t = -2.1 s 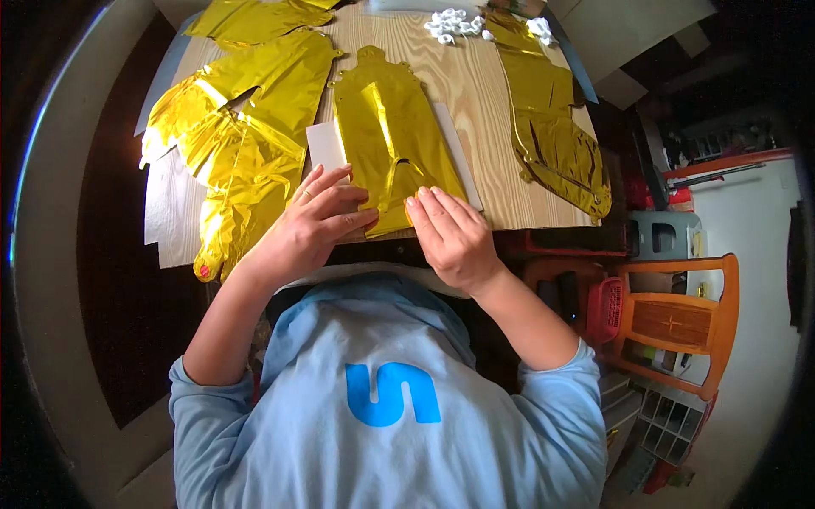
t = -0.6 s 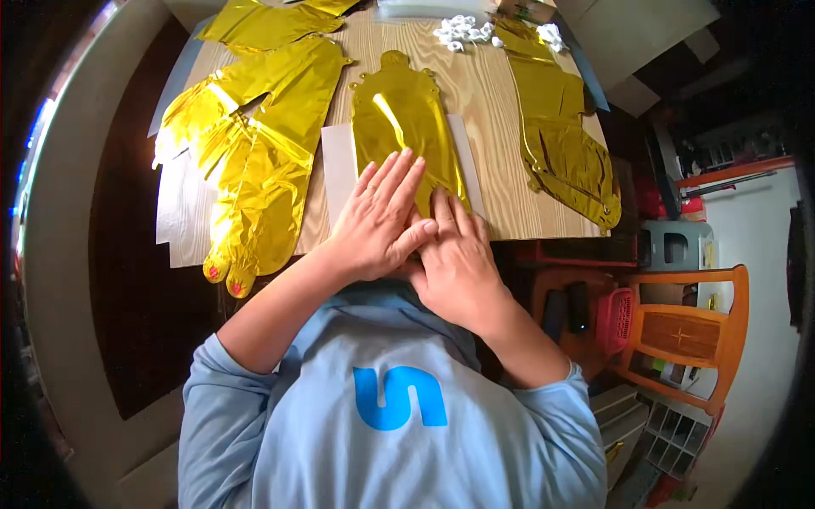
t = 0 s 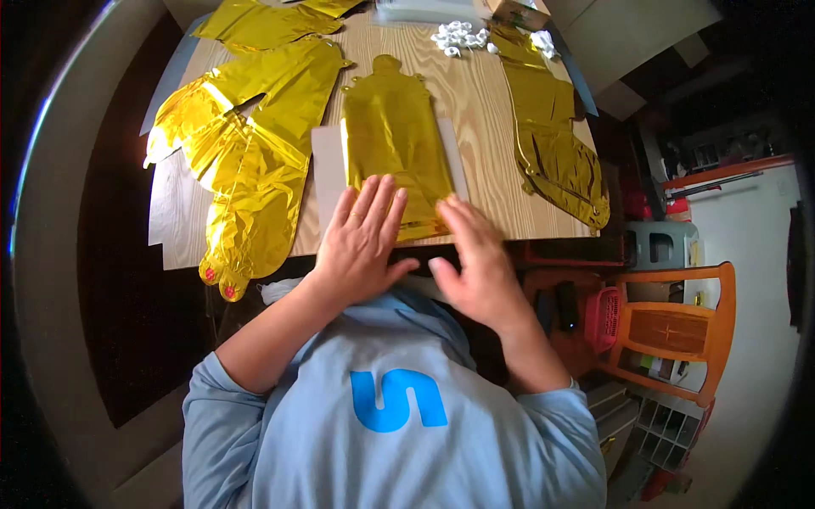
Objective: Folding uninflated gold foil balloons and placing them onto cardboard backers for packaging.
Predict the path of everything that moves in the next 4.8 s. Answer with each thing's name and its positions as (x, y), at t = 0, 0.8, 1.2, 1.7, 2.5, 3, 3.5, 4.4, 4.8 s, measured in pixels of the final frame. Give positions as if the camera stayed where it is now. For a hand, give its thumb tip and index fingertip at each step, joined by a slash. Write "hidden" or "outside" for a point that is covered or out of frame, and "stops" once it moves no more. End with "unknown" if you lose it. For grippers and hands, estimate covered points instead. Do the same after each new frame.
folded gold foil balloon: (393, 150) (386, 146) (412, 175) (408, 176) (409, 191) (413, 213) (418, 240) (419, 283) (422, 344)
cardboard backer: (390, 181) (489, 154) (399, 219) (395, 223) (401, 227) (401, 266) (404, 288) (407, 314) (416, 356)
left hand: (414, 262)/(408, 195) (351, 227)/(363, 181) (403, 271)/(408, 216) (384, 240)/(387, 182) (369, 228)/(353, 156) (361, 221)/(337, 140) (365, 241)/(349, 152) (353, 274)/(361, 248) (342, 351)/(323, 332)
right hand: (441, 253)/(449, 213) (523, 196)/(518, 201) (478, 239)/(480, 246) (410, 276)/(431, 216) (453, 261)/(439, 253) (477, 303)/(456, 288) (469, 247)/(489, 184) (479, 278)/(474, 254) (499, 337)/(506, 326)

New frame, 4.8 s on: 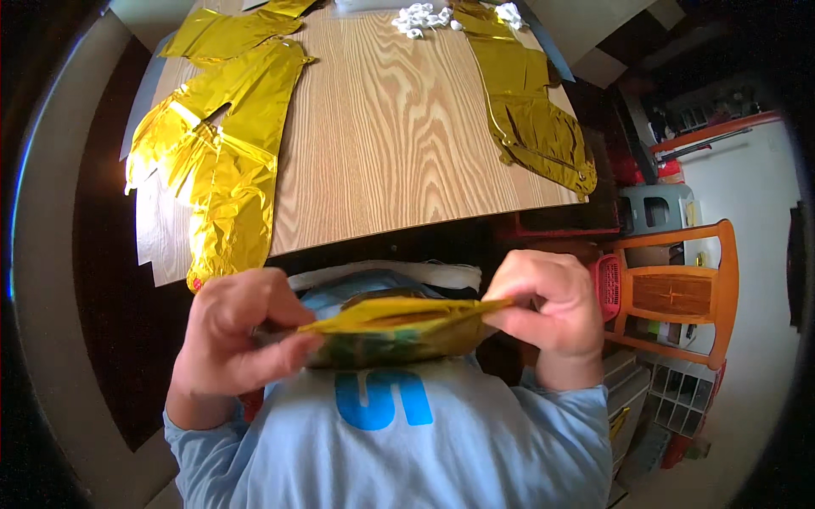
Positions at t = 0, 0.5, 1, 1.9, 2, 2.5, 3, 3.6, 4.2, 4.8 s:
folded gold foil balloon: (401, 328) (396, 210) (403, 200) (398, 211) (400, 211) (392, 211) (391, 209) (389, 213) (391, 189) (388, 184)
cardboard backer: (397, 341) (400, 231) (395, 219) (392, 227) (392, 226) (394, 222) (396, 218) (394, 224) (396, 204) (387, 202)
left hand: (320, 342)/(300, 326) (327, 173)/(315, 168) (408, 206)/(413, 150) (399, 209)/(403, 151) (400, 204)/(401, 148) (415, 158)/(405, 143) (395, 150)/(381, 147) (387, 152)/(377, 163) (391, 138)/(358, 134) (394, 202)/(385, 140)
right hand: (484, 314)/(489, 301) (427, 167)/(435, 166) (469, 192)/(493, 193) (444, 239)/(453, 248) (445, 238)/(452, 246) (452, 239)/(452, 236) (459, 234)/(454, 227) (458, 235)/(457, 231) (451, 212)/(458, 209) (440, 211)/(464, 188)

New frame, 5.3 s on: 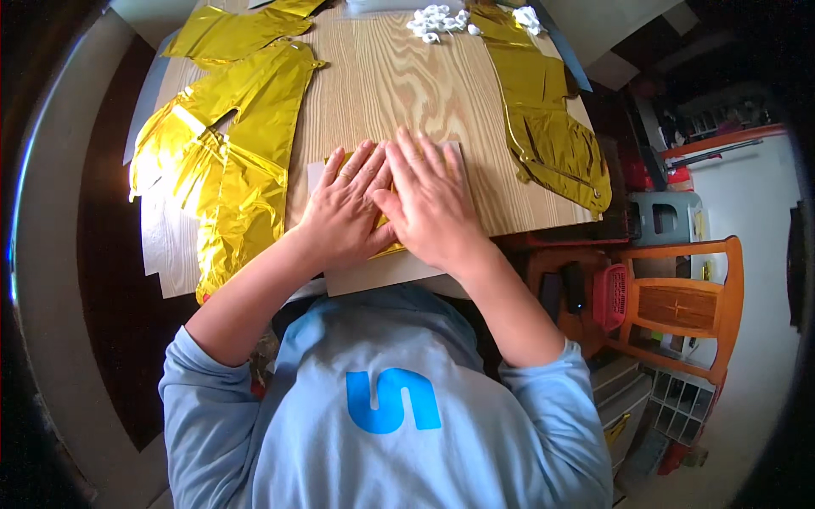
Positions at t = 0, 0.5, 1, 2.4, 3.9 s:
folded gold foil balloon: (387, 201) (365, 207) (384, 193) (391, 201) (393, 189)
cardboard backer: (392, 218) (392, 218) (392, 218) (438, 233) (394, 184)
left hand: (396, 223)/(391, 157) (368, 235)/(345, 162) (413, 214)/(364, 155) (388, 212)/(363, 150) (340, 194)/(343, 143)
right hand: (380, 197)/(399, 143) (374, 207)/(399, 148) (384, 207)/(404, 147) (510, 256)/(499, 247) (406, 149)/(397, 123)

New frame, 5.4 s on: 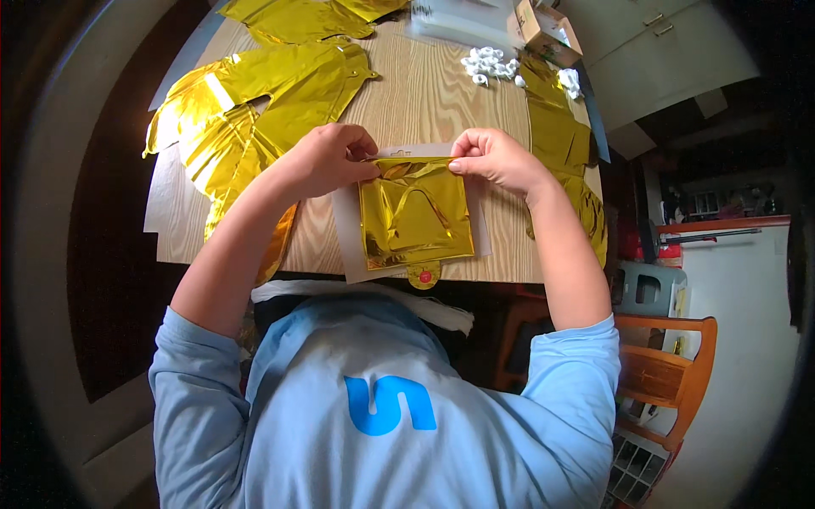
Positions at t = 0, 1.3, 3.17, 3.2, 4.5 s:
left hand: (372, 172)/(368, 154) (367, 161)/(365, 147) (371, 184)/(376, 168) stops
right hand: (450, 166)/(453, 163) (443, 157)/(456, 164) (406, 206)/(404, 167) (405, 218)/(403, 179) (394, 284)/(390, 268)

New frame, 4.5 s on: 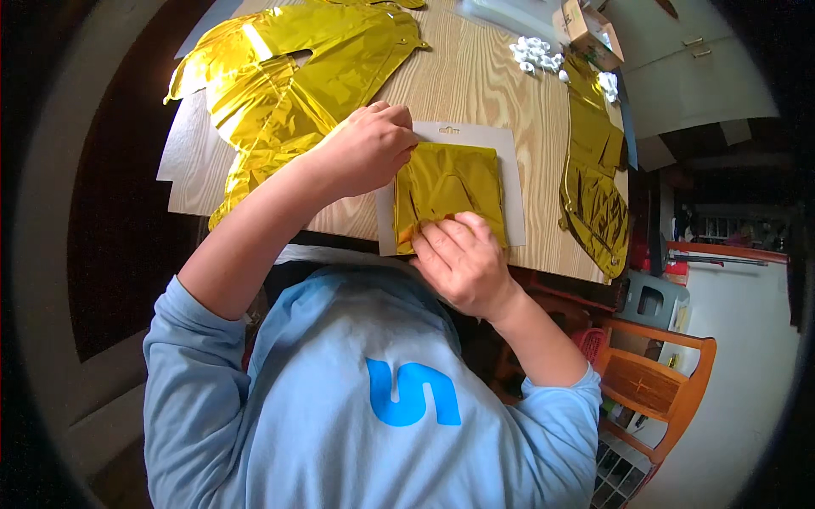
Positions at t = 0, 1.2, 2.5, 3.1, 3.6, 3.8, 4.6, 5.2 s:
folded gold foil balloon: (448, 195) (456, 193) (460, 185) (461, 184) (459, 184) (460, 184) (454, 183) (448, 185)
left hand: (408, 154)/(415, 142) (387, 216)/(427, 200) (416, 125)/(407, 115) (402, 137)/(410, 126) (399, 138)/(402, 136) (399, 138)/(402, 141) (396, 135)/(392, 145) (391, 137)/(381, 151)
right hand: (425, 259)/(423, 241) (439, 250)/(439, 232) (435, 236)/(435, 221) (440, 236)/(443, 221) (432, 239)/(429, 225) (431, 239)/(433, 225) (417, 248)/(419, 230) (413, 249)/(412, 225)

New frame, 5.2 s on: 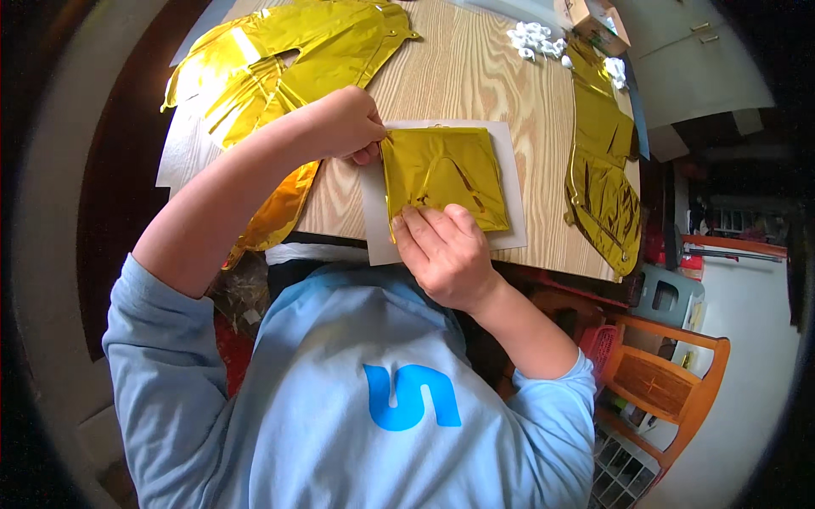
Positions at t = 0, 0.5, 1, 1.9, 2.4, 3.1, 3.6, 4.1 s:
folded gold foil balloon: (443, 179) (441, 177) (441, 179) (434, 180) (418, 187) (441, 186) stops
left hand: (384, 132)/(375, 147) (369, 143)/(359, 140) (379, 155)/(391, 133) (401, 228)/(396, 145) unknown
right hand: (406, 247)/(405, 223) (393, 254)/(397, 222) (398, 256)/(399, 226) (419, 206)/(419, 177) (412, 188)/(443, 129) (510, 215)/(513, 229) (499, 212)/(492, 222) (491, 211)/(484, 218)

